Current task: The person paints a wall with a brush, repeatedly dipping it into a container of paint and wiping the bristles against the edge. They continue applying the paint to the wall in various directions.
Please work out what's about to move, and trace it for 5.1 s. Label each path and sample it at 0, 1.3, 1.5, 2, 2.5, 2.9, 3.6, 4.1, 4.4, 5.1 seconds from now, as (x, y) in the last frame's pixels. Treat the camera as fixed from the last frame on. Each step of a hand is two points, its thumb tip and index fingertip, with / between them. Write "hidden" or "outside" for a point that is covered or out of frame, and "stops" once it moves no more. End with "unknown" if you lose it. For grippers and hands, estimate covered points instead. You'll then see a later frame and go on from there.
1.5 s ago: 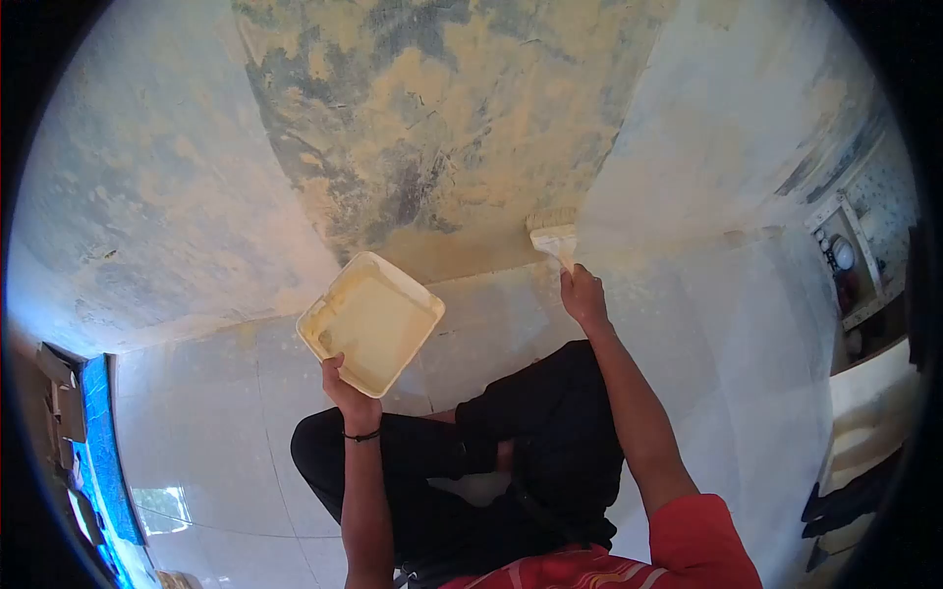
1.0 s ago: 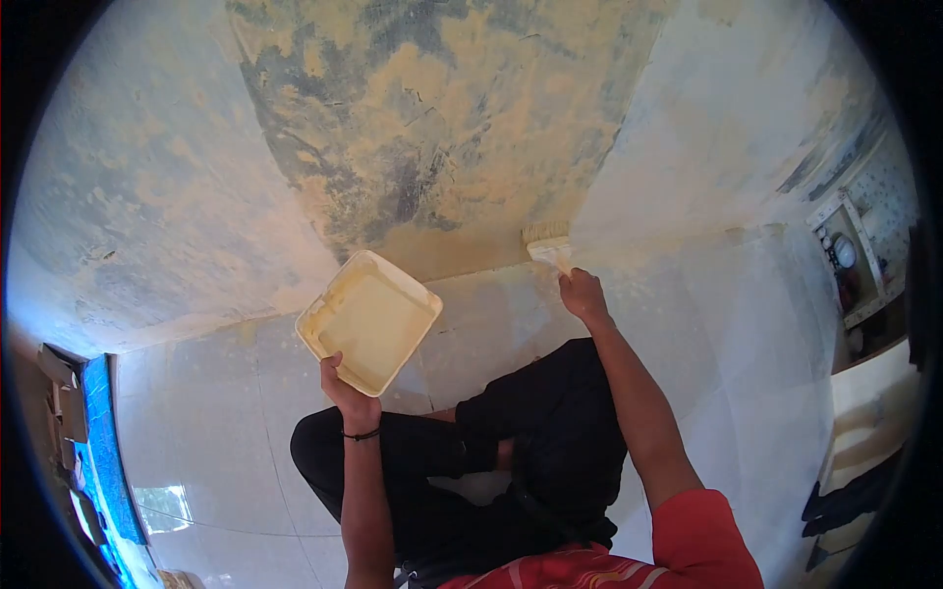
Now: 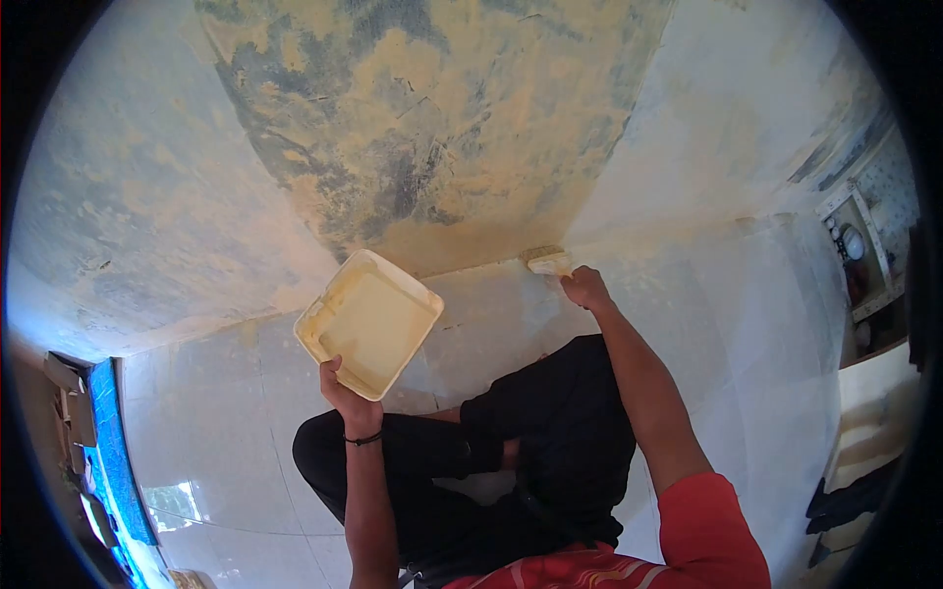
square cream paint tray: (368, 324) (364, 326) (363, 327) (363, 327) (361, 327) (356, 328) (359, 326) (362, 324) (364, 323) (342, 326)
wide wooden-handled paintbrush: (550, 264) (566, 233) (578, 210) (617, 127) (673, 1) outside (601, 143) (565, 225) (562, 227) (482, 293)
right hand: (563, 280)/(573, 285) (584, 257)/(595, 270) (600, 237)/(610, 253) (653, 166)/(656, 190) (719, 55)/(715, 88) (705, 16)/(699, 37) (610, 192)/(609, 191) (575, 255)/(581, 258) (570, 260)/(577, 267) (496, 311)/(509, 317)

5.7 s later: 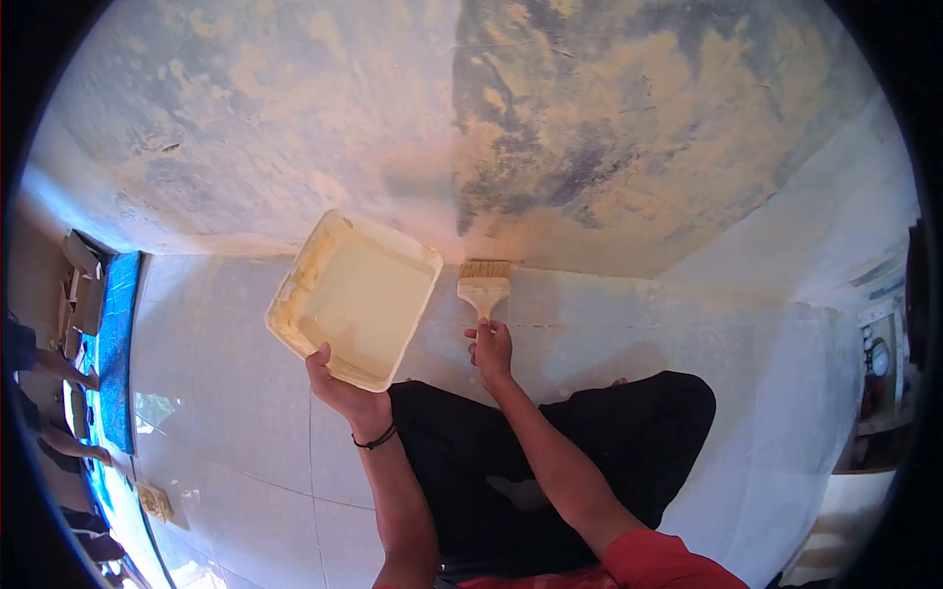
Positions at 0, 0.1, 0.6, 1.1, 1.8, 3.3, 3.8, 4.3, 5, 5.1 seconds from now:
wide wooden-handled paintbrush: (483, 290) (480, 286) (477, 280) (489, 240) (543, 59) (474, 288) (487, 258) (525, 151) (551, 38) (532, 84)
right hand: (483, 318)/(478, 325) (479, 315)/(474, 323) (480, 298)/(470, 304) (498, 268)/(485, 277) (545, 136)/(511, 136) (476, 309)/(466, 315) (493, 281)/(480, 289) (548, 215)/(510, 224) (560, 112)/(520, 120) (537, 157)/(506, 163)

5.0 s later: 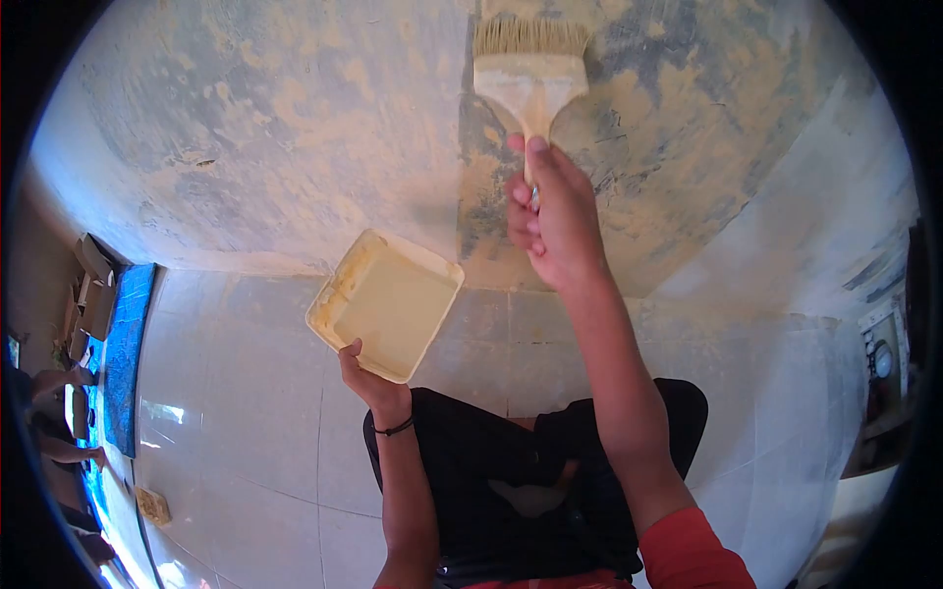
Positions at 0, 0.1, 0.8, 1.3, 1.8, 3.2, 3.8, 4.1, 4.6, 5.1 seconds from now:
wide wooden-handled paintbrush: (530, 88) (519, 123) (481, 282) (477, 304) (486, 279) (500, 146) (492, 242) (483, 274) (506, 306) (536, 314)
right hand: (537, 144)/(510, 151) (524, 179)/(501, 185) (482, 305)/(472, 312) (477, 320)/(470, 327) (486, 297)/(479, 305) (511, 196)/(489, 204) (497, 279)/(483, 288) (484, 301)/(474, 309) (519, 330)/(525, 343) (542, 342)/(548, 345)

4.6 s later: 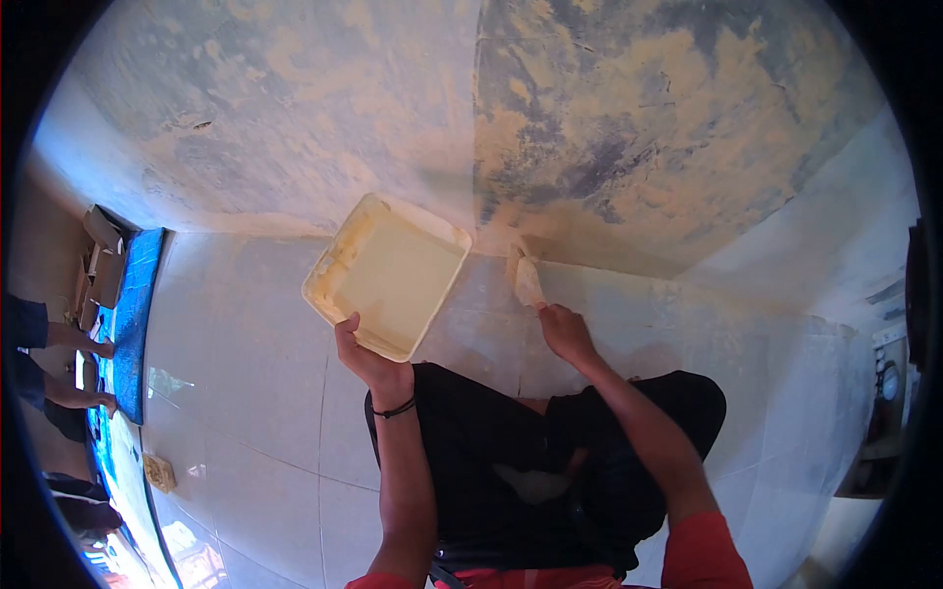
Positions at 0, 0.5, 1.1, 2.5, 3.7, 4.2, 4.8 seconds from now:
square cream paint tray: (387, 277) (406, 277) (420, 274) (419, 276) (421, 279) (436, 278) (448, 277)
wide wooden-handled paintbrush: (526, 280) (558, 290) (551, 281) (560, 277) (668, 175) (601, 260) (591, 270)
left hand: (353, 316)/(352, 288) (369, 313)/(366, 281) (382, 308)/(380, 280) (383, 311)/(383, 280) (384, 313)/(385, 282) (397, 311)/(400, 281) (407, 309)/(409, 280)
right hand: (538, 307)/(543, 320) (562, 321)/(568, 324) (544, 305)/(540, 315) (554, 306)/(549, 307) (660, 234)/(643, 233) (597, 299)/(589, 300) (586, 303)/(580, 305)

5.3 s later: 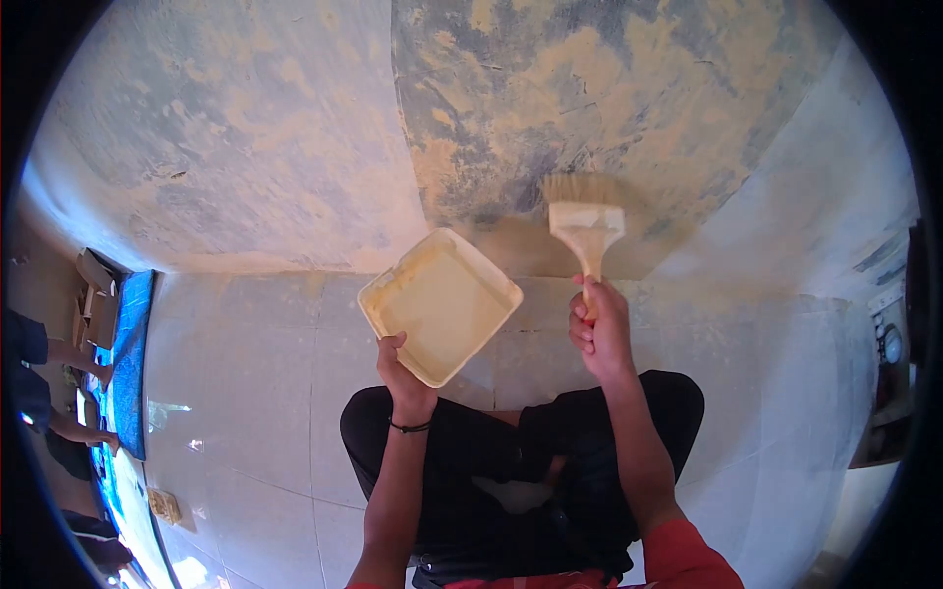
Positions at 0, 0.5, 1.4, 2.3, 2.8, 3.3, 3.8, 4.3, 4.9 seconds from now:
square cream paint tray: (439, 306) (471, 313) (452, 307) (442, 307) (441, 307) (439, 306) hidden hidden (434, 303)
wide wooden-handled paintbrush: (586, 227) (615, 182) (547, 276) (575, 244) (591, 235) (547, 303) (549, 299) (557, 273) (537, 287)
left hand: (401, 336)/(402, 311) (432, 338)/(432, 313) (414, 336)/(417, 310) (406, 335)/(410, 309) unknown
right hand: (592, 280)/(578, 281) (622, 239)/(607, 241) (548, 308)/(543, 313) (580, 286)/(570, 293) (596, 279)/(585, 285) (541, 324)/(538, 329) (545, 317)/(542, 322) (572, 292)/(565, 296) (537, 310)/(533, 317)

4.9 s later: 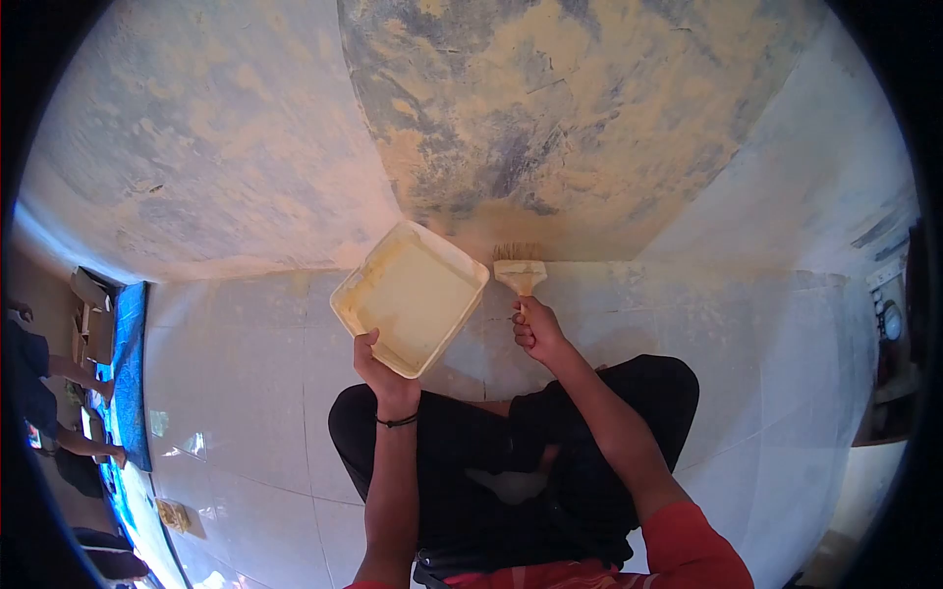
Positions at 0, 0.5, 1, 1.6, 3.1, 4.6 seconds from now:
square cream paint tray: (410, 299) hidden hidden (423, 302) (361, 301) (316, 310)
wide wooden-handled paintbrush: (520, 274) (521, 285) (511, 278) (520, 209) (468, 263) (401, 232)
right hand: (521, 298)/(517, 305) (522, 305)/(521, 311) (514, 306)/(512, 312) (532, 269)/(518, 275) (476, 299)/(471, 303) (413, 276)/(405, 281)

